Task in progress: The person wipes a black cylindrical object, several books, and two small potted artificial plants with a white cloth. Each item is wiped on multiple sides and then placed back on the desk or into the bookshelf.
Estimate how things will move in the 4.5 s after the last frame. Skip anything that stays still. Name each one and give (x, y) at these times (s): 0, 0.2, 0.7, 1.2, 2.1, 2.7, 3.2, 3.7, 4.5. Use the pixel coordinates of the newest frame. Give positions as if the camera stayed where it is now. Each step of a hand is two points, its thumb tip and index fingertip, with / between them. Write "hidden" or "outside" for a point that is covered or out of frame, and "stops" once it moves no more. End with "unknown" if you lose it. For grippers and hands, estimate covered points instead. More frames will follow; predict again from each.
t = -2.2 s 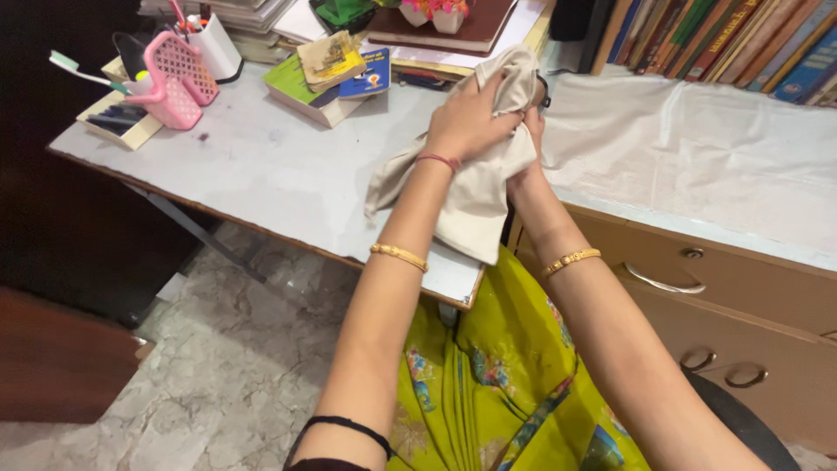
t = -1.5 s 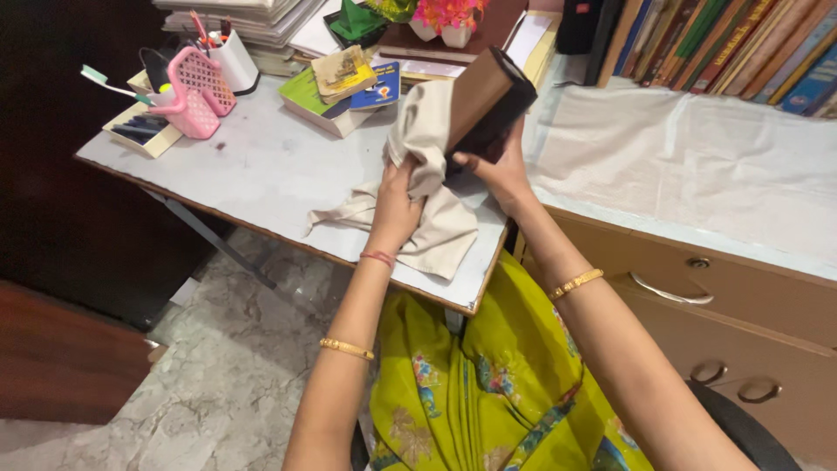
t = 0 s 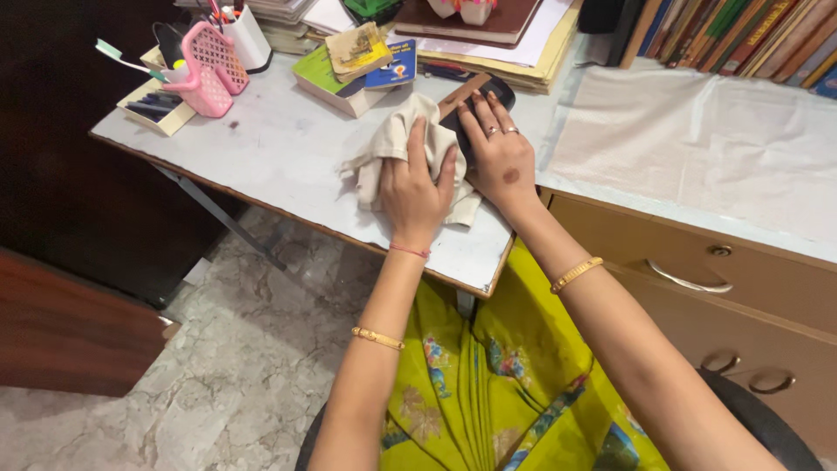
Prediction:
white cloth: (399, 150) (415, 146) (417, 138) (438, 165) (431, 170) (413, 183) (439, 165) (432, 194) (400, 189)
black and bronze cylindrical speaker: (471, 111) (486, 105) (487, 112) (484, 113) (468, 122) (494, 116) (505, 120) (515, 108) (451, 114)
left hand: (455, 149)/(421, 115) (469, 171)/(451, 132) (467, 167)/(427, 129) (473, 175)/(445, 145) (485, 193)/(489, 163) (405, 166)/(384, 137) (504, 77)/(487, 43) (500, 204)/(489, 146) (373, 180)/(352, 156)
right hand: (469, 153)/(464, 105) (480, 146)/(498, 94) (490, 140)/(497, 92) (494, 144)/(486, 102) (519, 135)/(485, 122) (527, 98)/(505, 96) (523, 101)/(497, 96) (536, 96)/(524, 86) (443, 173)/(488, 91)

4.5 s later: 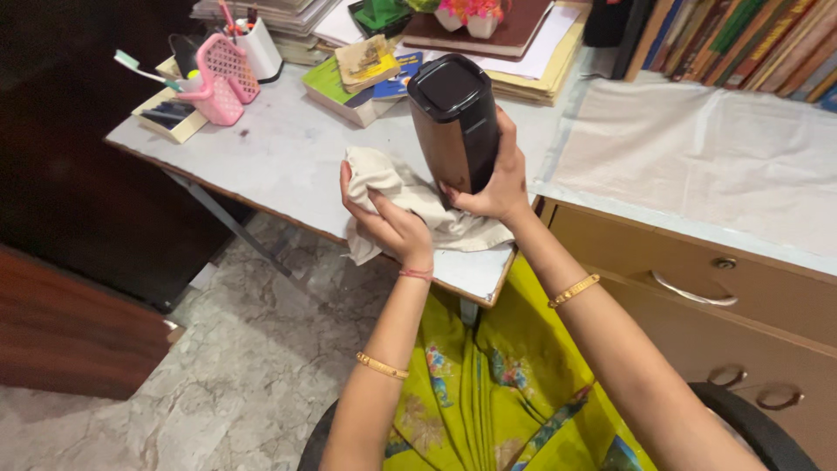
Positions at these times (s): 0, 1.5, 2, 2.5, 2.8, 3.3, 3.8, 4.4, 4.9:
white cloth: (405, 199) (460, 225) (476, 232) (476, 230) (475, 236) (468, 229) (460, 217) (466, 224) (421, 215)
black and bronze cylindrical speaker: (456, 127) (497, 116) (524, 120) (509, 108) (530, 105) (540, 108) (510, 122) (502, 122) (426, 145)
left hand: (378, 190)/(359, 165) (396, 135)/(416, 132) (492, 164)/(477, 137) (484, 158)/(459, 137) (497, 187)/(473, 124) (456, 154)/(458, 142) (437, 139)/(418, 128) (446, 140)/(447, 140) (387, 149)/(412, 146)
right hand: (447, 184)/(493, 105) (506, 120)/(519, 117) (561, 108)/(503, 109) (537, 107)/(490, 109) (543, 119)/(500, 120) (548, 123)/(515, 116) (497, 147)/(498, 131) (506, 145)/(497, 132) (453, 199)/(479, 137)

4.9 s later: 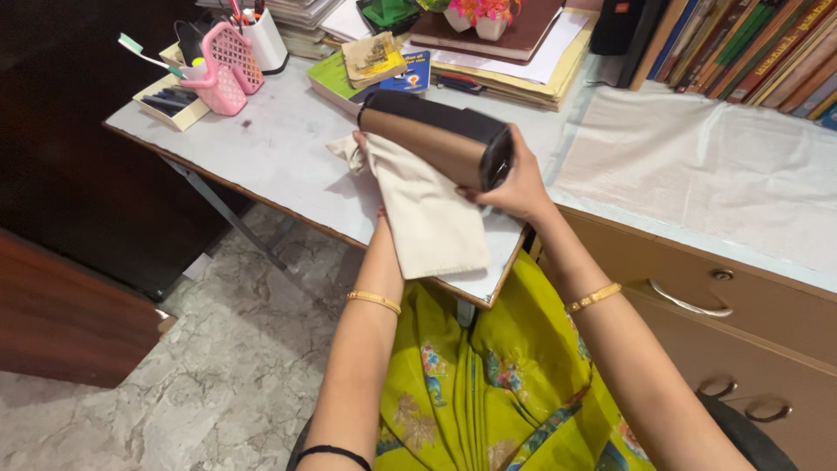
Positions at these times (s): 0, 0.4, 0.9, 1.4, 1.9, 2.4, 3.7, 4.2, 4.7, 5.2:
white cloth: (425, 209) (419, 219) (429, 218) (435, 219) (449, 221) (432, 212) (462, 215) (489, 191) (522, 162) (526, 172)
black and bronze cylindrical speaker: (434, 137) (418, 147) (426, 130) (431, 121) (428, 119) (434, 114) (478, 99) (549, 83) (617, 45) (608, 46)
left hand: (394, 141)/(418, 138) (402, 144)/(421, 142) (422, 134)/(430, 129) (429, 138)/(430, 133) (426, 129)/(440, 138) (425, 129)/(436, 141) (454, 123)/(458, 119) (542, 140)/(529, 86) (589, 110)/(570, 70) (594, 112)/(571, 74)
right hand: (461, 194)/(490, 132) (449, 198)/(479, 142) (451, 199)/(486, 133) (457, 186)/(492, 133) (469, 180)/(489, 135) (461, 178)/(498, 133) (534, 148)/(524, 109) (546, 153)/(552, 98) (580, 121)/(604, 74) (582, 124)/(611, 59)

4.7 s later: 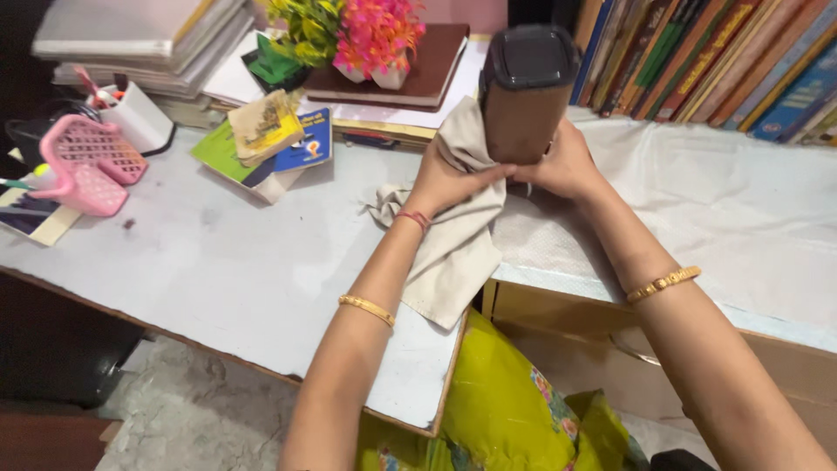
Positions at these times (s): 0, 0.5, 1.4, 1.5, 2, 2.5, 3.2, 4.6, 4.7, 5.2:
white cloth: (451, 235) (458, 245) (519, 167) (521, 177) (525, 184) (536, 181) (515, 170) (480, 159) (479, 161) (485, 152)
black and bronze cylindrical speaker: (526, 94) (516, 96) (519, 25) (515, 36) (531, 50) (521, 32) (530, 46) (527, 28) (527, 31) (531, 16)
left hand: (510, 171)/(482, 125) (515, 172)/(485, 127) (543, 75)/(480, 71) (540, 78)/(488, 87) (556, 94)/(490, 85) (550, 100)/(478, 87) (501, 74)/(473, 92) (526, 96)/(488, 45) (524, 98)/(489, 48) (545, 82)/(463, 30)
right hand: (507, 173)/(522, 118) (510, 176)/(525, 102) (523, 148)/(549, 98) (529, 137)/(562, 92) (535, 133)/(572, 92) (576, 80)/(558, 45) (564, 108)/(558, 48) (555, 122)/(555, 56) (556, 124)/(558, 55) (558, 109)/(598, 59)

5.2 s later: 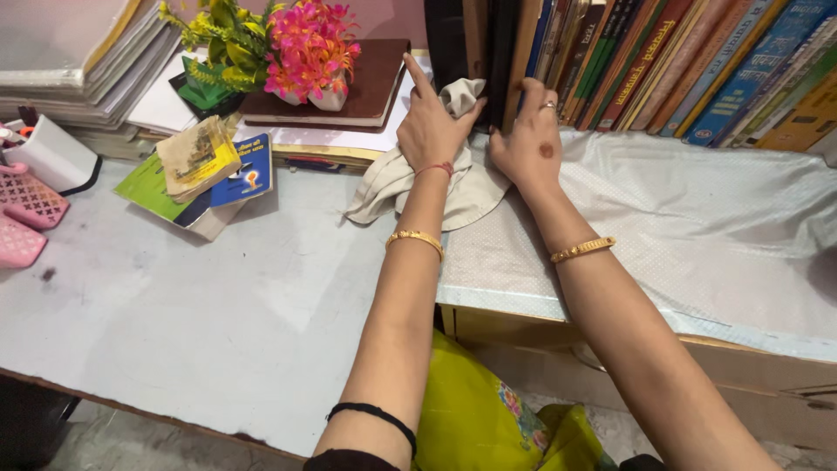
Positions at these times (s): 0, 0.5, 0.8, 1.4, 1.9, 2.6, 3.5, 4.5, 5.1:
white cloth: (429, 174) (433, 177) (431, 174) (430, 178) (382, 256) (371, 308) (287, 345) (183, 308) (205, 321)
black and bronze cylindrical speaker: (460, 43) (462, 55) (462, 51) (468, 92) stops
small blue booklet: (243, 170) (243, 170) (243, 170) (243, 170) (243, 170) (243, 170) (243, 170) (260, 167) (284, 211)
left hand: (482, 104)/(397, 55) (487, 117)/(424, 64) (481, 124)/(420, 58) (474, 131)/(417, 73) (444, 217)/(441, 204) (459, 291)/(450, 237) (339, 285)/(318, 252) (203, 252)/(182, 217) (154, 252)/(127, 256)
right hand: (496, 131)/(529, 83) (501, 122)/(525, 87) (487, 138)/(525, 107) (491, 148)/(527, 105) (480, 200)/(492, 152) (504, 191)/(531, 156) (362, 300)/(361, 265) (265, 181)/(299, 150) (313, 216)/(293, 211)

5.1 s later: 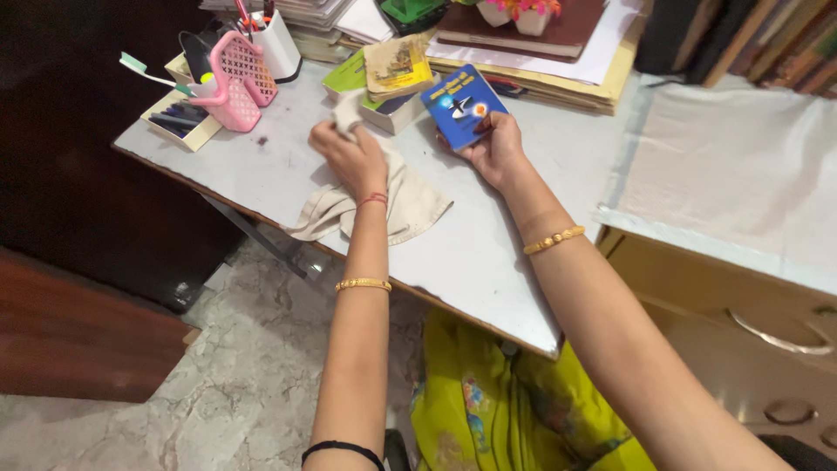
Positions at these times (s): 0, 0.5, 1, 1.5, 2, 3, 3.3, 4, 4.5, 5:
white cloth: (377, 194) (478, 186) (478, 208) (461, 201) (441, 204) (470, 205) (521, 170) (481, 162) (499, 165) (459, 149)
small blue booklet: (464, 107) (475, 124) (521, 121) (543, 174) (520, 179) (555, 152) (551, 151) (543, 149) (548, 143) (554, 138)
left hand: (354, 122)/(333, 120) (553, 157)/(554, 118) (561, 177)/(549, 130) (538, 173)/(521, 136) (496, 120)/(477, 122) (497, 182)/(487, 150) (546, 164)/(526, 121) (524, 137)/(516, 109) (552, 162)/(554, 127) (447, 121)/(444, 112)
right hand: (483, 120)/(463, 114) (539, 142)/(503, 143) (567, 136)/(533, 124) (566, 138)/(538, 125) (529, 156)/(519, 144) (577, 143)/(557, 128) (551, 140)/(523, 132) (546, 141)/(521, 135) (566, 133)/(543, 119) (589, 135)/(566, 126)

